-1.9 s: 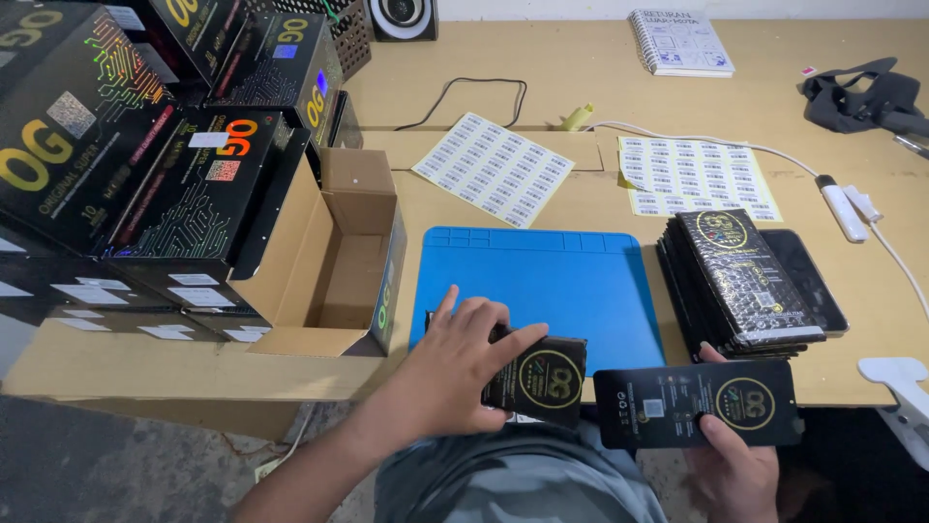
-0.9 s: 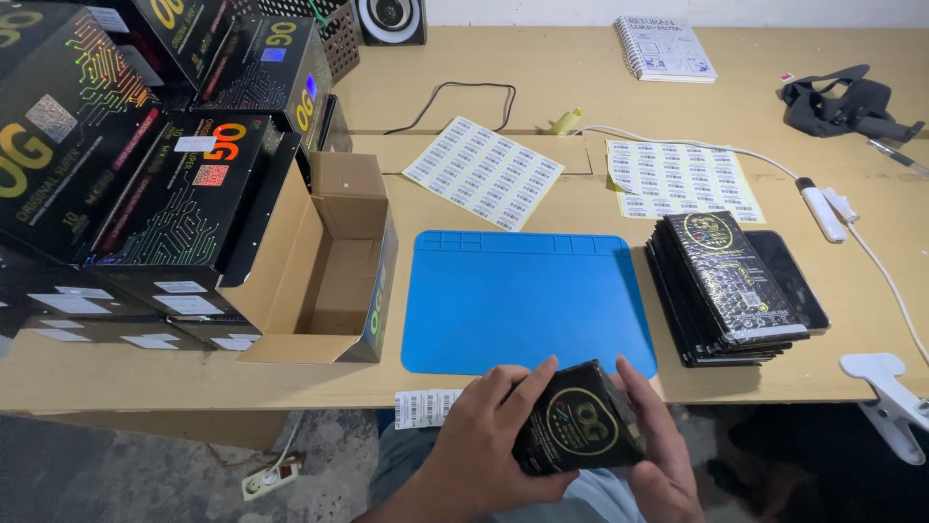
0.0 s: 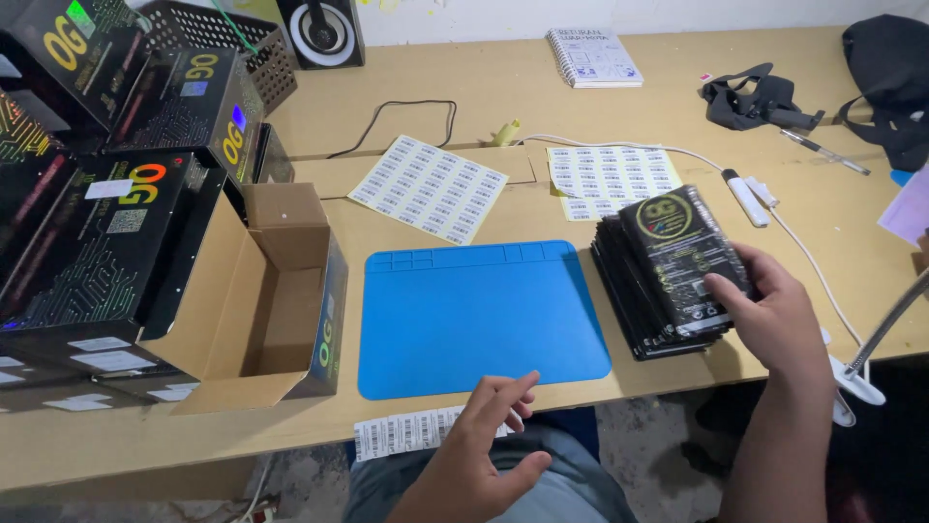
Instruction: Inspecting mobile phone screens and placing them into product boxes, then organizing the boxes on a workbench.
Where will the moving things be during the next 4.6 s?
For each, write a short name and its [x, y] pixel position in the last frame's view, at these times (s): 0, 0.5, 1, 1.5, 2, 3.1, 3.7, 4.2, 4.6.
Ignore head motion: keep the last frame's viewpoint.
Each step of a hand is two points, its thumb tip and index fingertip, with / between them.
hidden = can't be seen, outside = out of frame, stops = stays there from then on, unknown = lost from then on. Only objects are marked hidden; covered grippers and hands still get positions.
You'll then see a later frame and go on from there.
black OG screen sleeve: [685, 261] [665, 271] [671, 269] [544, 301] [486, 345] [479, 329] hidden hidden hidden
stack of black screen packets: [639, 295] [639, 295] [656, 277] [528, 279] [468, 305] [467, 292] [606, 287] [649, 246] [550, 260]
black OG product box: [269, 308] [269, 308] [269, 308] [269, 308] [269, 308] [272, 308] [298, 310] [463, 255] [466, 263]
left hand: [548, 449]/[542, 371] [690, 346]/[624, 291] [657, 320]/[625, 286] [495, 349]/[463, 261] [466, 355]/[401, 289] [338, 365]/[188, 385] [310, 413]/[170, 374] [407, 331]/[419, 209] [411, 315]/[433, 207]
right hand: [711, 281]/[716, 247] [696, 280]/[686, 291] [698, 290]/[686, 280] [535, 334]/[539, 297] [480, 354]/[484, 311] [471, 362]/[461, 303] [527, 348]/[528, 316] [551, 323]/[553, 286] [529, 332]/[529, 277]

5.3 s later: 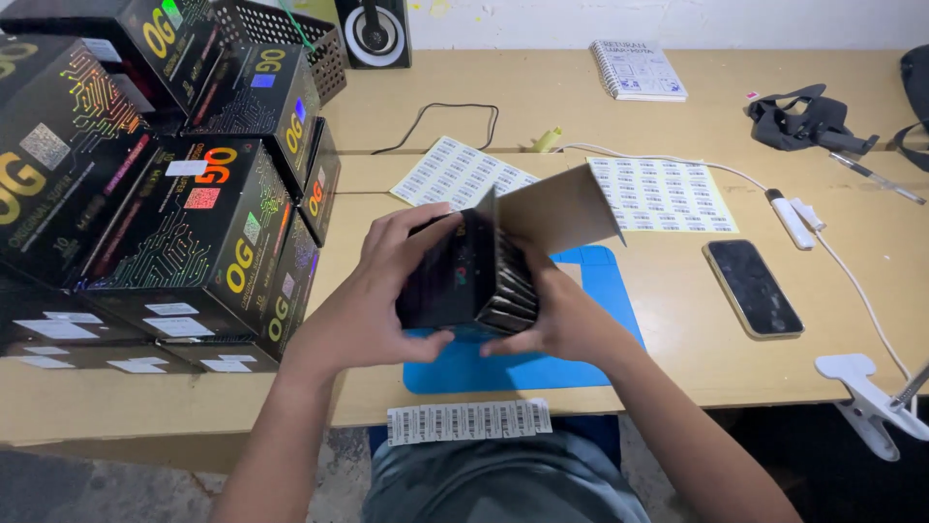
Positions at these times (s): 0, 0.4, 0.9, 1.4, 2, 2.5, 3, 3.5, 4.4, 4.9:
stack of black screen packets: [509, 283] [464, 283] [467, 303] [488, 302] [488, 302] hidden hidden hidden hidden hidden
black OG product box: [486, 273] [482, 282] [496, 297] [496, 306] [491, 307] [485, 312] [484, 314] [485, 316] [556, 349] [734, 291]
left hand: [445, 336]/[459, 220] [454, 355]/[389, 228] [452, 363]/[425, 275] [465, 378]/[433, 289] [467, 361]/[458, 308] [443, 339]/[395, 298] [430, 348]/[440, 313] [436, 357]/[437, 310] [443, 402]/[443, 321] [437, 371]/[443, 347]
right hand: [483, 358]/[500, 234] [475, 353]/[470, 237] [483, 368]/[474, 280] [471, 369]/[465, 289] [537, 299]/[548, 236] [543, 338]/[534, 318] [550, 340]/[530, 326] [551, 348]/[529, 328] [601, 425]/[636, 347] [702, 339]/[790, 330]

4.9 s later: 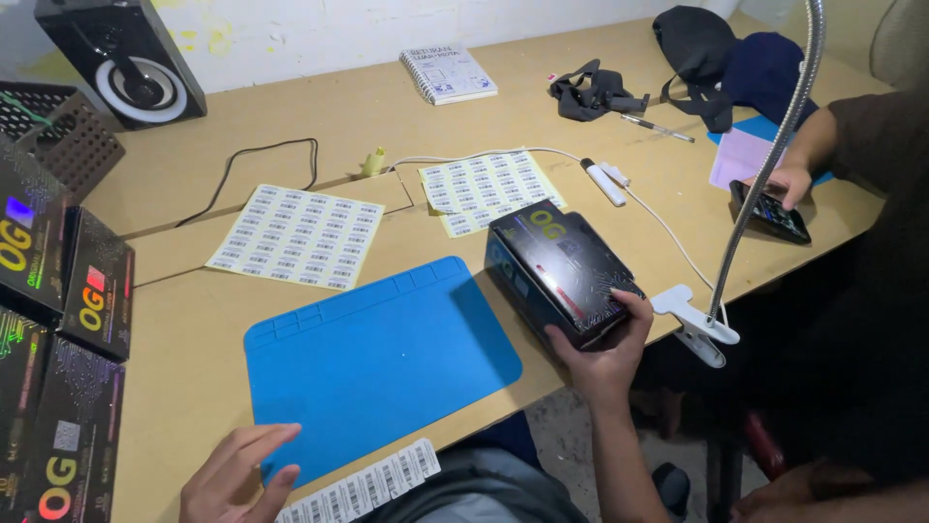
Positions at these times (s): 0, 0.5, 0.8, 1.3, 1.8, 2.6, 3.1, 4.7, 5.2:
black OG product box: [563, 276] [562, 261] [566, 253] [570, 248] [571, 248] [580, 245] [598, 237] hidden hidden
black OG product box with white sticker: [17, 414] [17, 414] [17, 414] [17, 414] [17, 414] [17, 414] [17, 414] [17, 414] outside
left hand: [297, 464]/[300, 431] [292, 460]/[299, 438] [291, 458]/[301, 437] [291, 459]/[299, 436] [295, 458]/[305, 438] [294, 461]/[305, 439] [290, 455]/[297, 436] outside outside
right hand: [554, 326]/[616, 296] [550, 306]/[613, 279] [552, 295]/[617, 270] [556, 288]/[618, 263] [557, 291]/[622, 263] [566, 284]/[631, 259] [581, 274]/[647, 246] [235, 463]/[256, 462] unknown

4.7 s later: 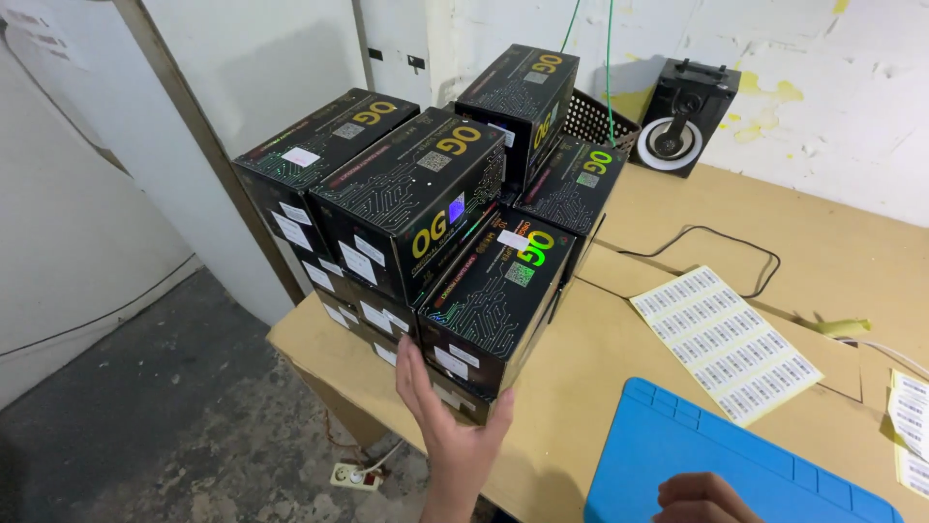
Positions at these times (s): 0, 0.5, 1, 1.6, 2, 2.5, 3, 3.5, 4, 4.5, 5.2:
black OG product box with white sticker: [496, 302] [491, 297] [491, 315] [688, 508] [653, 430] [593, 397] [649, 413] [712, 486] [760, 495] outside outside
clear pen with black cap: hidden hidden hidden hidden hidden hidden hidden hidden [671, 495] [624, 452] outside
left hand: [505, 389]/[411, 347] [516, 374]/[438, 340] [525, 388]/[428, 347] outside outside/[564, 434] [599, 507]/[529, 427] outside/[589, 474] outside/[670, 466] [655, 511]/[641, 484] [587, 459]/[594, 444] outside

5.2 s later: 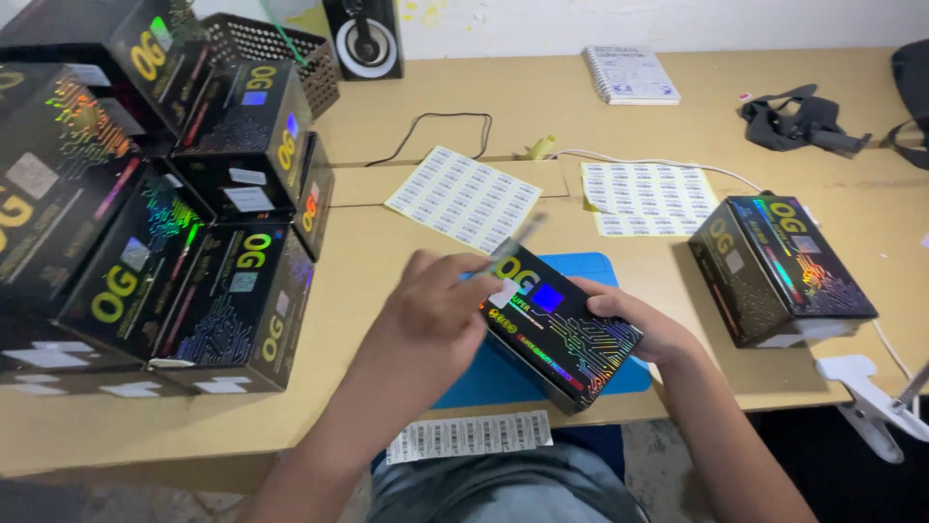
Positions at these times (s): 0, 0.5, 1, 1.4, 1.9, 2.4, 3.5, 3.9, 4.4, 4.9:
black OG product box with white sticker: [555, 323] [525, 331] [531, 330] [546, 331] [519, 335] [518, 332] [514, 338] [515, 341] [499, 325] [493, 320]
clear pen with black cap: [509, 247] [742, 299] [614, 342] stops
left hand: [464, 307]/[502, 291] [730, 279]/[718, 287] [702, 283]/[692, 289] [530, 322]/[524, 301] [506, 424]/[505, 380] [515, 422]/[506, 362] [523, 437]/[511, 373] [523, 434]/[513, 370] [515, 303]/[493, 276] [396, 303]/[433, 289]
right hand: [581, 300]/[539, 289] [620, 299]/[597, 301] [590, 307]/[572, 298] [550, 299]/[520, 284] [538, 291]/[503, 305] [527, 301]/[500, 277] [518, 375]/[496, 297] [527, 310]/[493, 292] [527, 381]/[514, 367] [576, 372]/[557, 371]

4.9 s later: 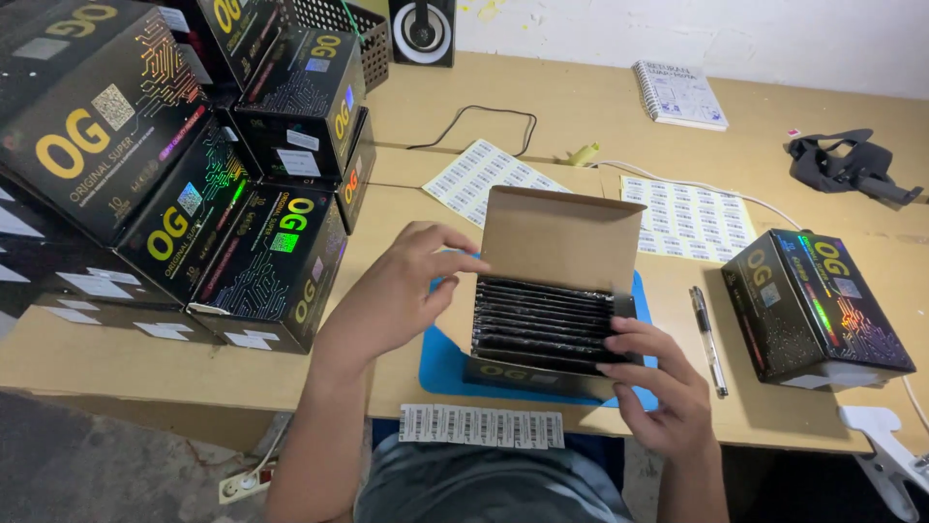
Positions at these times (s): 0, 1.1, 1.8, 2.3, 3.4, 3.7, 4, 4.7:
black OG product box with white sticker: [544, 312] [559, 316] [554, 311] [552, 312] [548, 314] [549, 311] [560, 304] [545, 258]
stack of black screen packets: [543, 323] [543, 323] [543, 323] [539, 320] [525, 323] [527, 322] [540, 311] [618, 280]
left hand: [449, 281]/[488, 273] [446, 329]/[462, 332] [550, 427]/[550, 354] [559, 436]/[558, 367] [566, 446]/[562, 372] [556, 443]/[560, 369] [493, 407]/[502, 384] [536, 238]/[503, 133]
right hand: [622, 376]/[603, 372] [636, 387]/[653, 350] [560, 315]/[566, 290] [545, 325]/[556, 300] [533, 364]/[529, 292] [543, 368]/[546, 308] [544, 347]/[544, 300] [587, 253]/[560, 242]

